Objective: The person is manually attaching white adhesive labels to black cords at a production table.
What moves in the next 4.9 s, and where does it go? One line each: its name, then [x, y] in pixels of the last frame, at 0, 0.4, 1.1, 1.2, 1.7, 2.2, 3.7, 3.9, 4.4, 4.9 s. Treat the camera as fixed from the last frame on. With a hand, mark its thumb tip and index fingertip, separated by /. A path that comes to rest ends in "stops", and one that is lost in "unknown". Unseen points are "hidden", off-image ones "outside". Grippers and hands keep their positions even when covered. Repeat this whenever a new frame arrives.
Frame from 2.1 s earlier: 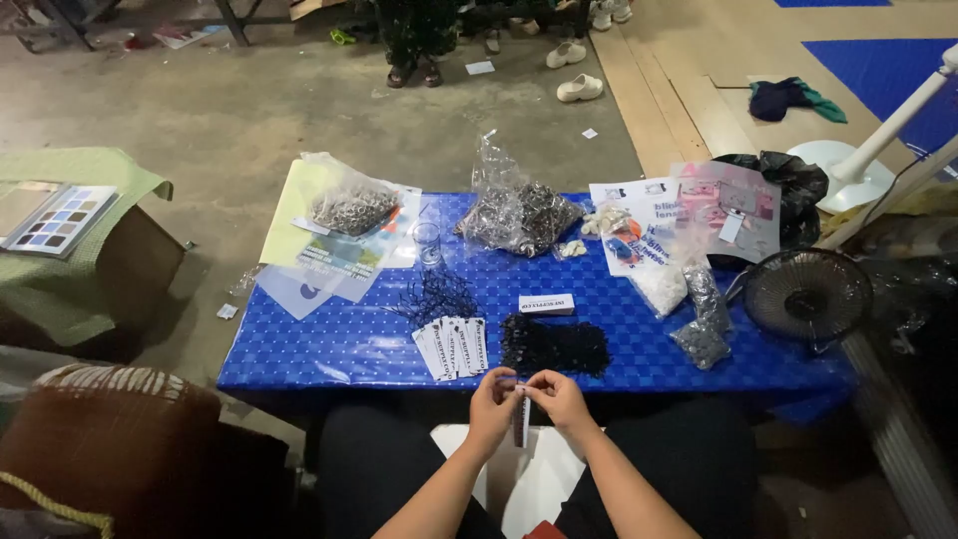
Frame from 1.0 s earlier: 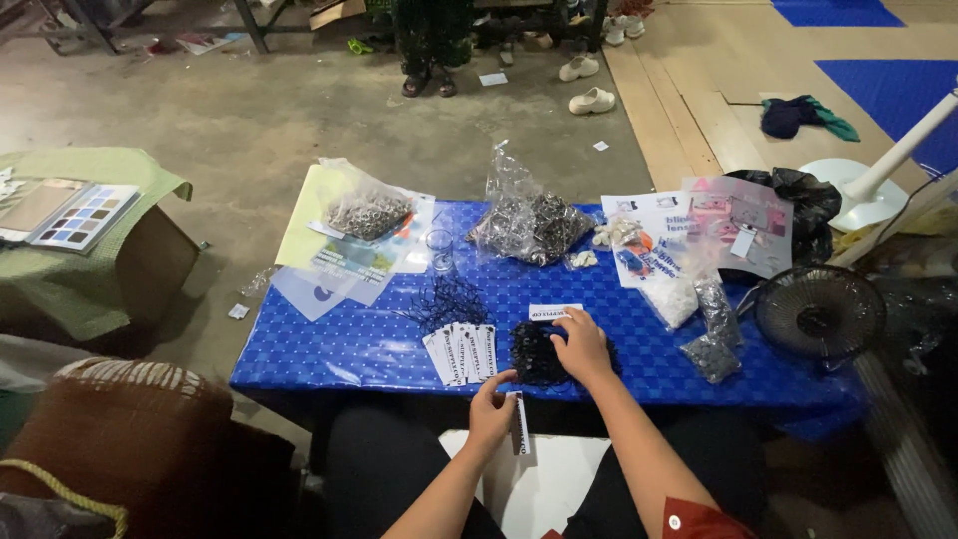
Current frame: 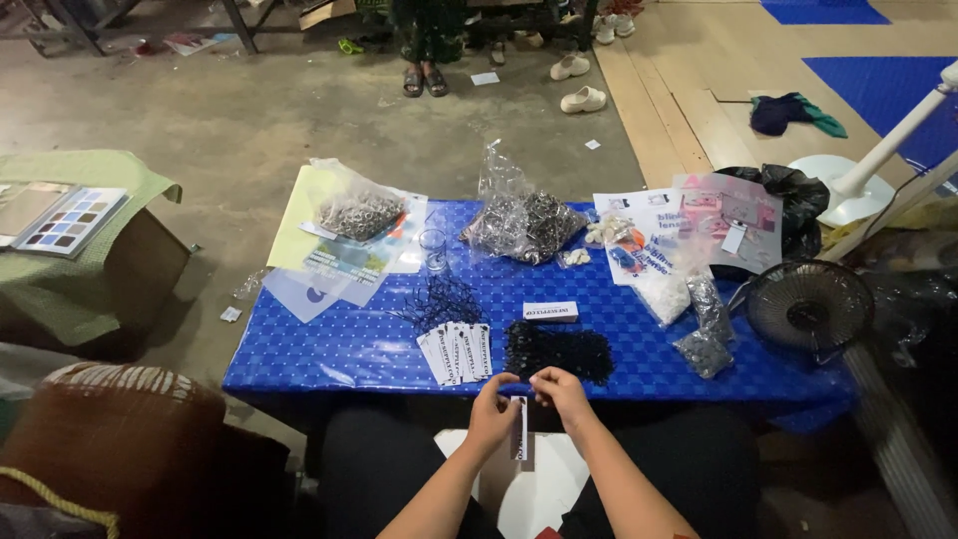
white printed label tag: [521, 428] [527, 435] [532, 451] [533, 450] [527, 416] [465, 306] hidden hidden hidden hidden
thin black cord: [524, 383] [541, 388] [556, 394] [557, 394] [549, 380] [437, 288] hidden hidden hidden hidden
left hand: [516, 401]/[518, 382] [524, 407]/[537, 400] [538, 425]/[548, 417] [538, 424]/[548, 417] [523, 398]/[529, 379] [451, 299]/[452, 274] [516, 437]/[531, 392] [508, 432]/[532, 393] [511, 433]/[534, 395] [513, 439]/[534, 395]
right hand: [530, 378]/[532, 385] [546, 365]/[545, 370] [569, 357]/[568, 361] [570, 357]/[568, 361] [573, 358]/[573, 363] [574, 360]/[569, 360] [558, 322]/[555, 313] [556, 320]/[556, 299] [560, 318]/[553, 310] [558, 312]/[553, 300]

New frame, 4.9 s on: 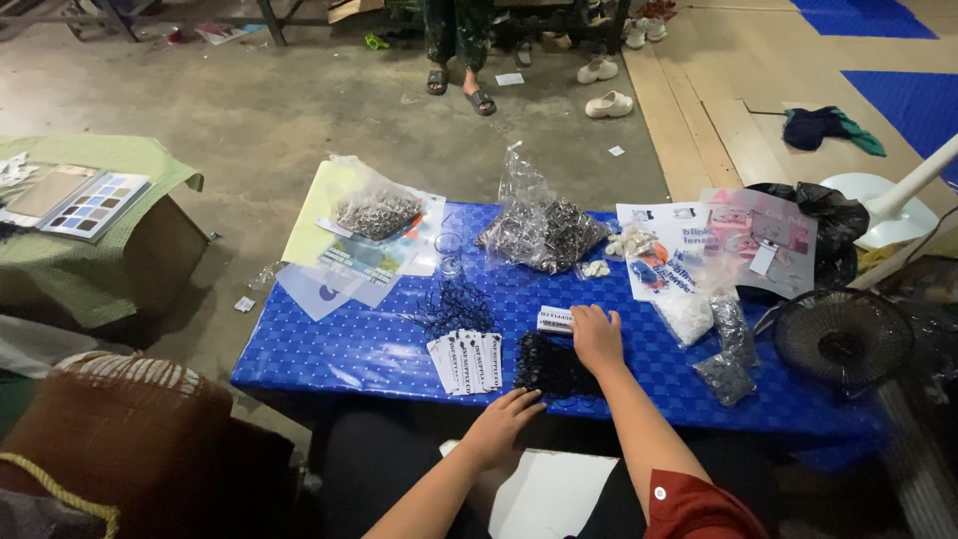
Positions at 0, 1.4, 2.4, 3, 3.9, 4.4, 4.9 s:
white printed label tag: [558, 316] [513, 399] [513, 396] [514, 385] [527, 383] [515, 384] [515, 384]
thin black cord: hidden hidden hidden [559, 367] [549, 382] [586, 365] [595, 366]
left hand: [521, 447]/[545, 404] [514, 410]/[506, 400] [515, 414]/[509, 404] [511, 401]/[512, 381] [540, 385]/[534, 381] [526, 382]/[523, 386] [524, 380]/[522, 389]
right hand: [574, 320]/[570, 308] [618, 368]/[612, 364] [536, 388]/[534, 380] [565, 362]/[566, 356] [544, 386]/[539, 382] [605, 364]/[602, 361] [617, 362]/[614, 360]

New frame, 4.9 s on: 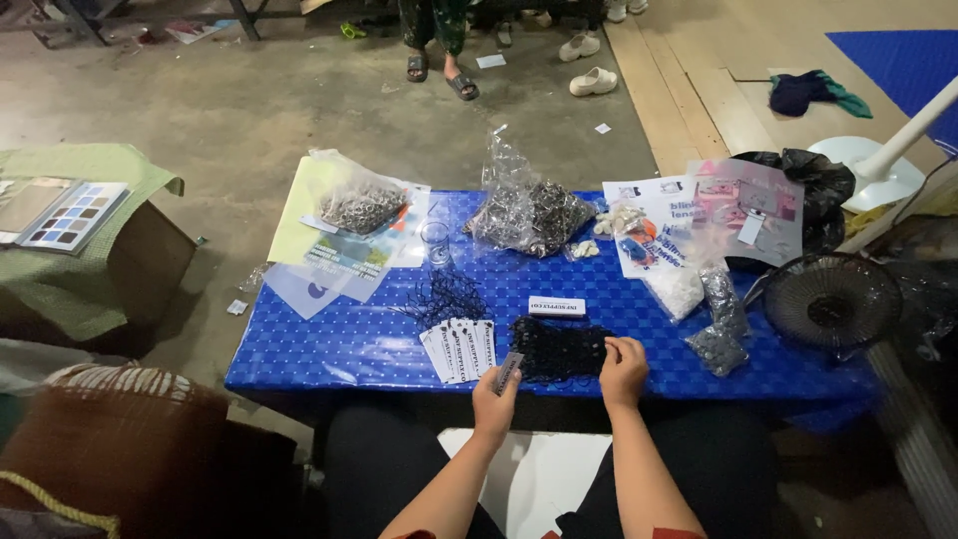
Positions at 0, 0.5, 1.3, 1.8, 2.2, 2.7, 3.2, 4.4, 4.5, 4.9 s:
white printed label tag: [509, 371] [513, 376] [522, 383] [524, 386] [529, 385] [529, 386] [532, 386] [535, 390] [539, 392] [558, 431]
thin black cord: [588, 347] [546, 355] [534, 364] [538, 368] [543, 367] [545, 370] [547, 372] [583, 361] [586, 363] [595, 377]
left hand: [517, 366]/[516, 376] [525, 379]/[521, 373] [530, 394]/[528, 364] [531, 401]/[533, 365] [533, 401]/[537, 364] [532, 401]/[540, 367] [534, 401]/[544, 369] [535, 389]/[544, 381] [540, 393]/[547, 384] [558, 434]/[575, 391]
right hand: [610, 342]/[606, 341] [551, 349]/[547, 353] [537, 366]/[531, 371] [536, 368]/[534, 369] [538, 369]/[544, 368] [539, 372]/[545, 369] [542, 372]/[550, 367] [627, 337]/[638, 337] stops

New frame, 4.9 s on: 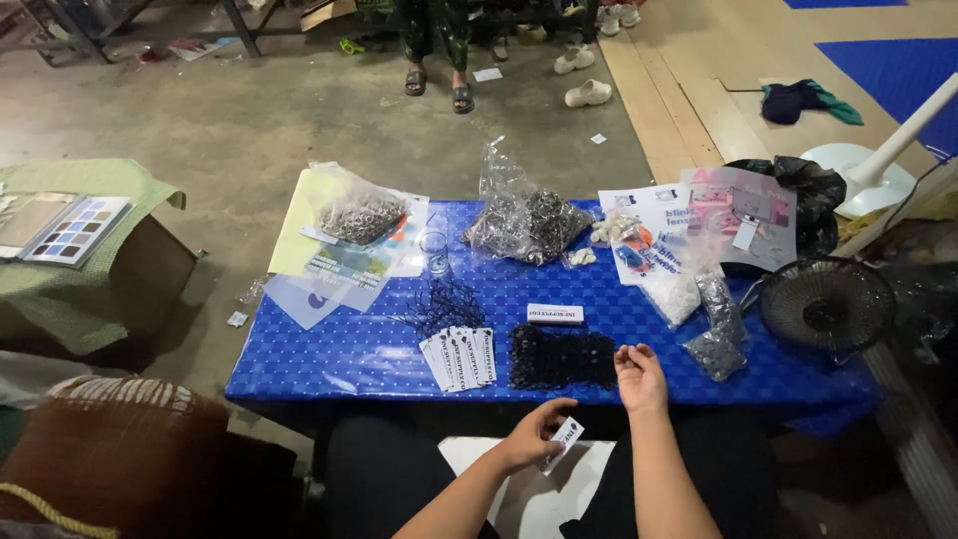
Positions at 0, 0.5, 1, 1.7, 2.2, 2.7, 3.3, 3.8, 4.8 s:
white printed label tag: [560, 445] [557, 452] [535, 408] [443, 359] [439, 364] hidden hidden hidden hidden
thin black cord: [596, 389] [594, 396] [566, 369] [438, 316] hidden hidden hidden hidden hidden
left hand: [560, 448]/[576, 404] [561, 434]/[579, 423] [533, 397]/[543, 366] [443, 355]/[445, 326] [434, 361]/[432, 337] [501, 406]/[516, 393] [556, 378]/[556, 362] [535, 372]/[536, 374] [531, 399]/[531, 381]
right hand: [628, 349]/[640, 347] [622, 352]/[634, 348] [622, 350]/[629, 345] [616, 355]/[621, 350] [611, 358]/[609, 352] [598, 363]/[595, 358] [567, 368]/[561, 366] [561, 372]/[554, 371] [553, 374]/[540, 372]

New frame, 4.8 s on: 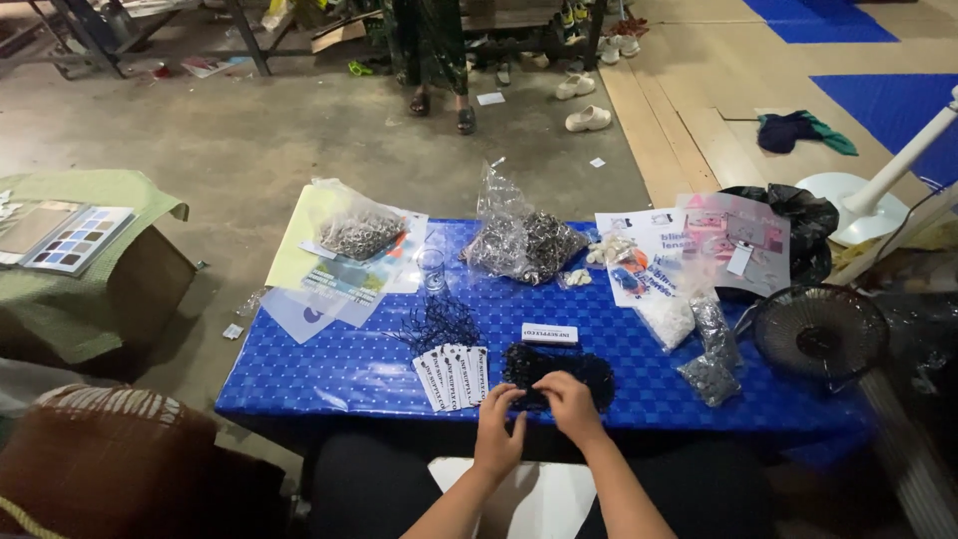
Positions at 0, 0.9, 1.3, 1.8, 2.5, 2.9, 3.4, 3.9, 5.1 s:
white printed label tag: hidden hidden [547, 332] [551, 329] [555, 328] [553, 327] [560, 322] [571, 374] [529, 416]
thin black cord: [530, 392] [518, 403] [517, 401] [518, 401] [517, 401] [516, 400] [515, 399] [510, 398] [531, 406]
left hand: [524, 413]/[524, 394] [512, 407]/[515, 406] [512, 408]/[514, 406] [512, 408]/[514, 406] [512, 408]/[514, 408] [512, 408]/[514, 406] [510, 407]/[512, 406] [509, 403]/[509, 407] [536, 417]/[529, 414]
right hand: [547, 388]/[534, 386] [570, 340]/[567, 327] [572, 342]/[567, 325] [573, 340]/[570, 325] [578, 343]/[574, 332] [576, 344]/[575, 332] [583, 331]/[583, 328] [594, 393]/[592, 389] [539, 413]/[537, 416]

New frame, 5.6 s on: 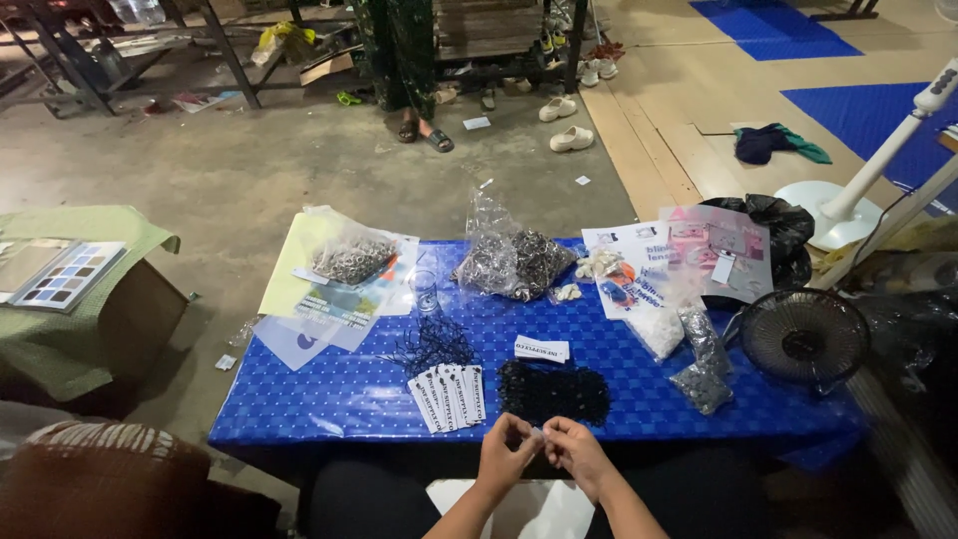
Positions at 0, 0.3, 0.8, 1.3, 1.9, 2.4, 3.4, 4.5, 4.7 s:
white printed label tag: [533, 440] [531, 456] [527, 468] [521, 451] [506, 438] [503, 440] [478, 403] [459, 392] hidden
thin black cord: [536, 431] [540, 432] [542, 438] [546, 419] [544, 402] [549, 400] [507, 379] [450, 345] hidden
left hand: [540, 436]/[526, 436] [541, 437]/[538, 438] [546, 442]/[534, 442] [529, 423]/[523, 425] [504, 407]/[503, 410] [503, 404]/[513, 404] [483, 391]/[495, 376] [458, 372]/[464, 365] [478, 372]/[484, 365]
right hand: [543, 427]/[544, 435] [541, 431]/[542, 438] [539, 430]/[543, 442] [581, 403]/[575, 402] [607, 396]/[601, 396] [613, 395]/[603, 392] [614, 404]/[611, 403] [603, 401]/[599, 398] [602, 401]/[597, 397]

